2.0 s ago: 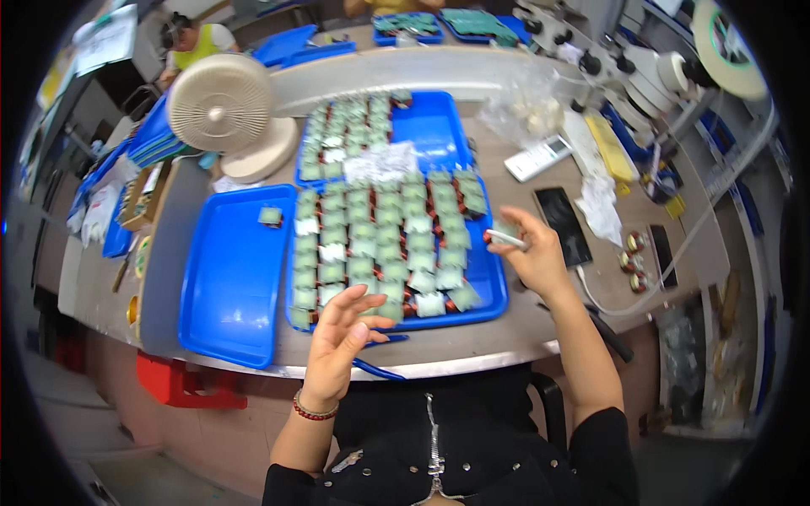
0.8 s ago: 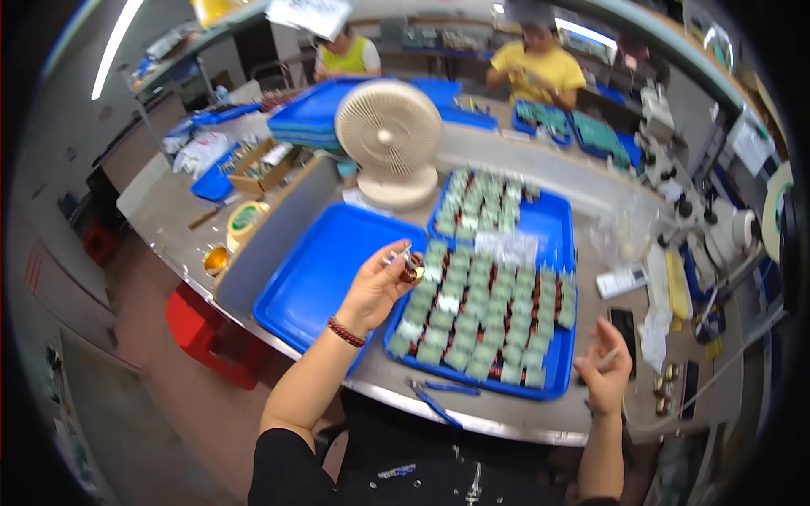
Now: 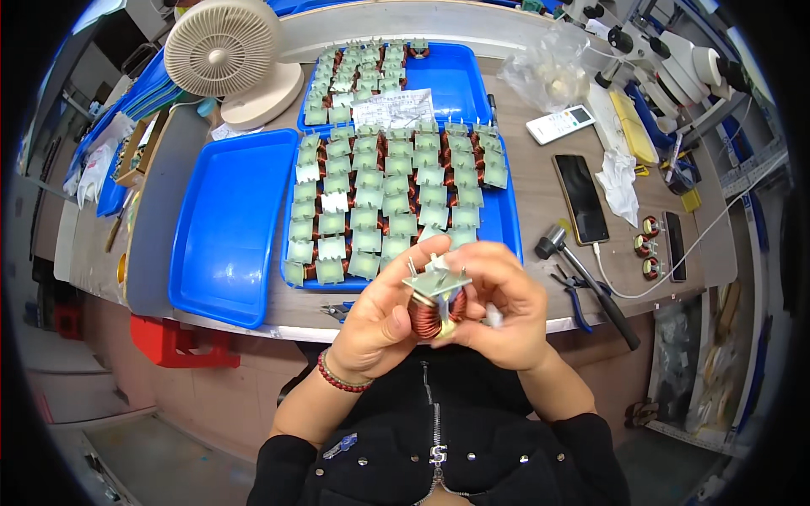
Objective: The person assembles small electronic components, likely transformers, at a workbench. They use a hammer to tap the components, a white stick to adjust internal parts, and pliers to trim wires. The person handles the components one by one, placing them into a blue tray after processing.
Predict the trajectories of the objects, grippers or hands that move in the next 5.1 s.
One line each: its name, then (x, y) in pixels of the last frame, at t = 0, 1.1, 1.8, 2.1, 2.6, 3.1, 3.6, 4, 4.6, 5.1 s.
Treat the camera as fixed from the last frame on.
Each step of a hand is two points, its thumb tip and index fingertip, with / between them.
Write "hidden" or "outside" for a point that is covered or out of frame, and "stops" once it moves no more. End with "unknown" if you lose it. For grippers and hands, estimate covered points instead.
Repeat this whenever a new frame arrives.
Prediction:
thin white stick: (492, 315) (507, 309) (543, 256) (494, 199) (513, 182) (539, 205) (569, 238) stops
copper coil with green base: (435, 301) (466, 313) (515, 243) (501, 193) (495, 202) stops
copper coil with green base: (652, 268) (652, 268) (652, 268) (652, 268) (652, 268) (652, 268) (652, 268) (653, 264) (623, 288) (608, 285)
left hand: (405, 315)/(443, 239) (421, 308)/(458, 261) (461, 301)/(449, 244) (347, 294)/(338, 264) (291, 296)/(275, 278) (308, 295)/(275, 279) (310, 296)/(271, 281) (314, 308)/(272, 293) (619, 273)/(625, 252) (604, 277)/(604, 243)
right hand: (440, 328)/(457, 259) (467, 345)/(473, 286) (508, 261)/(524, 239) (494, 209)/(502, 195) (519, 207)/(519, 187) (554, 234)/(550, 217) (641, 255)/(667, 248) (642, 268)/(667, 246) (615, 310)/(673, 257) (603, 305)/(637, 255)

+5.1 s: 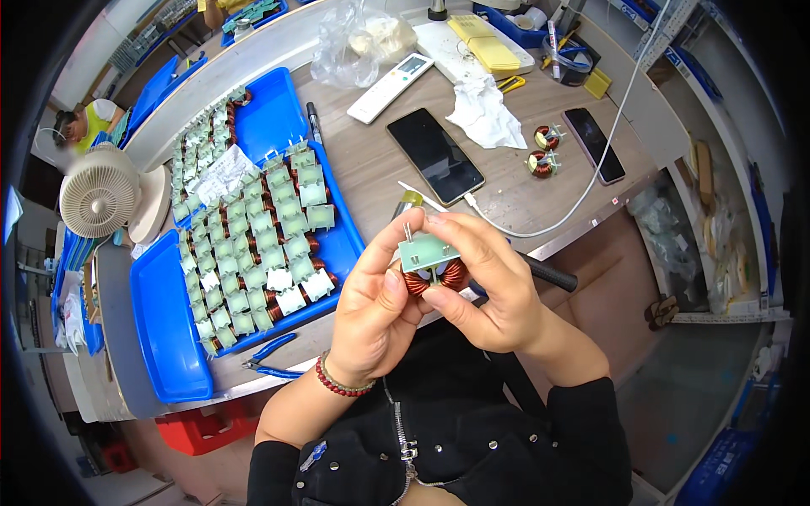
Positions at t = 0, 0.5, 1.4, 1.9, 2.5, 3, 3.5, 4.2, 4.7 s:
copper coil with green base: (432, 264) (425, 268) (439, 270) (402, 291) (383, 313) (385, 311) (376, 307) (411, 288) (410, 291)
copper coil with green base: (542, 163) (542, 163) (542, 163) (542, 163) (542, 163) (542, 163) (526, 184) (488, 243) (452, 289)
left hand: (394, 269)/(415, 214) (384, 264)/(402, 216) (404, 276)/(401, 221) (389, 307)/(385, 250) (395, 333)/(367, 269) (395, 326)/(384, 289) (386, 318)/(373, 284) (426, 307)/(407, 274) (405, 328)/(372, 268)
right hand: (430, 293)/(436, 218) (424, 304)/(427, 217) (440, 294)/(432, 233) (406, 326)/(392, 256) (398, 338)/(388, 289) (525, 181)/(559, 157) (522, 198)/(530, 167) (484, 262)/(500, 193) (452, 317)/(474, 245)

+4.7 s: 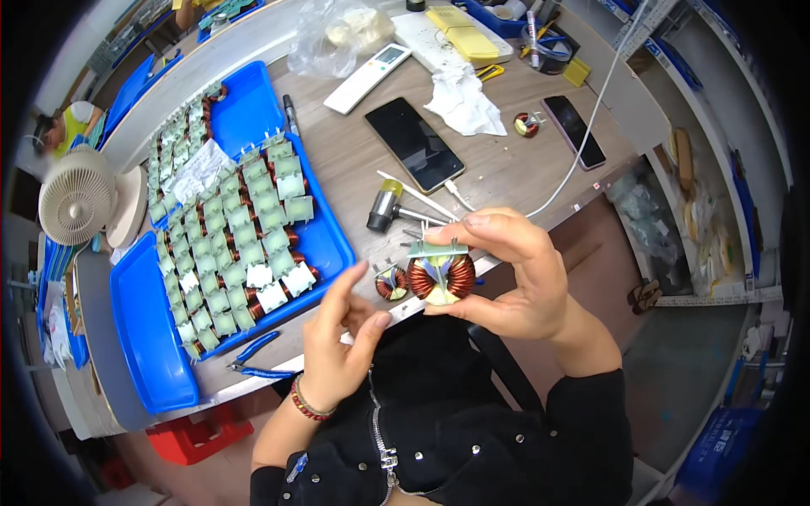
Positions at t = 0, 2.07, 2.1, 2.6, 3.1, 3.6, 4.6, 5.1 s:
copper coil with green base: (392, 282) (392, 282) (392, 282) (392, 282) (392, 282) (392, 282) (392, 282) (407, 275)
copper coil with green base: (526, 124) (538, 125) (539, 121) (539, 116) (528, 119) (299, 407) (214, 384) (229, 382)
left hand: (391, 319)/(354, 258) (230, 359)/(203, 358) (230, 357)/(202, 357) (251, 352)/(222, 351) (247, 359)/(221, 353) (261, 413)/(301, 360) (203, 403)/(207, 347) (215, 401)/(238, 352)
right hand: (441, 303)/(461, 226) (524, 135)/(549, 113) (524, 129)/(550, 108) (531, 119)/(542, 98) (512, 130)/(526, 99) (320, 412)/(285, 410) (405, 322)/(417, 310) (399, 291)/(412, 260)

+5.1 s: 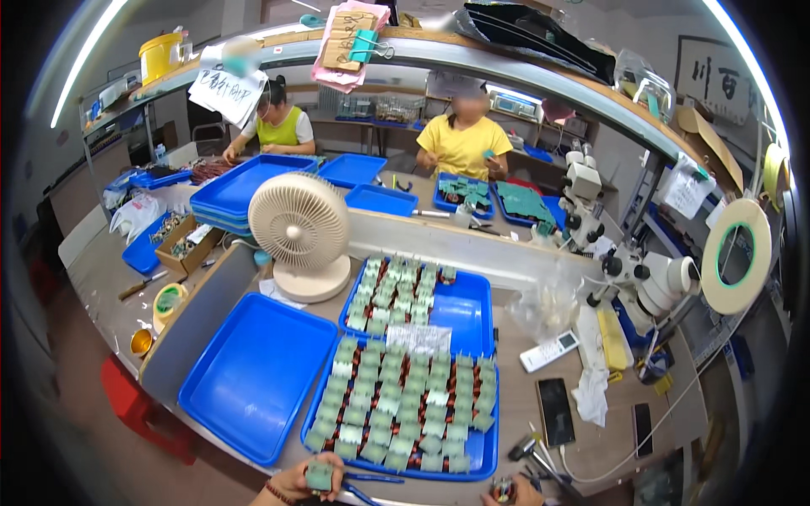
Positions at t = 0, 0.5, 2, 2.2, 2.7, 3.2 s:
copper coil with green base: (502, 490) hidden (507, 472) (497, 462) outside outside
copper coil with green base: (320, 477) (319, 479) (319, 440) (303, 441) hidden hidden
left hand: (297, 479)/(341, 464) (320, 469)/(339, 472) (296, 430)/(339, 421) (279, 435)/(331, 422) (325, 438)/(352, 441) outside
right hand: (485, 496)/(508, 482) outside/(508, 497) (491, 479)/(521, 455) (481, 473)/(501, 455) outside outside

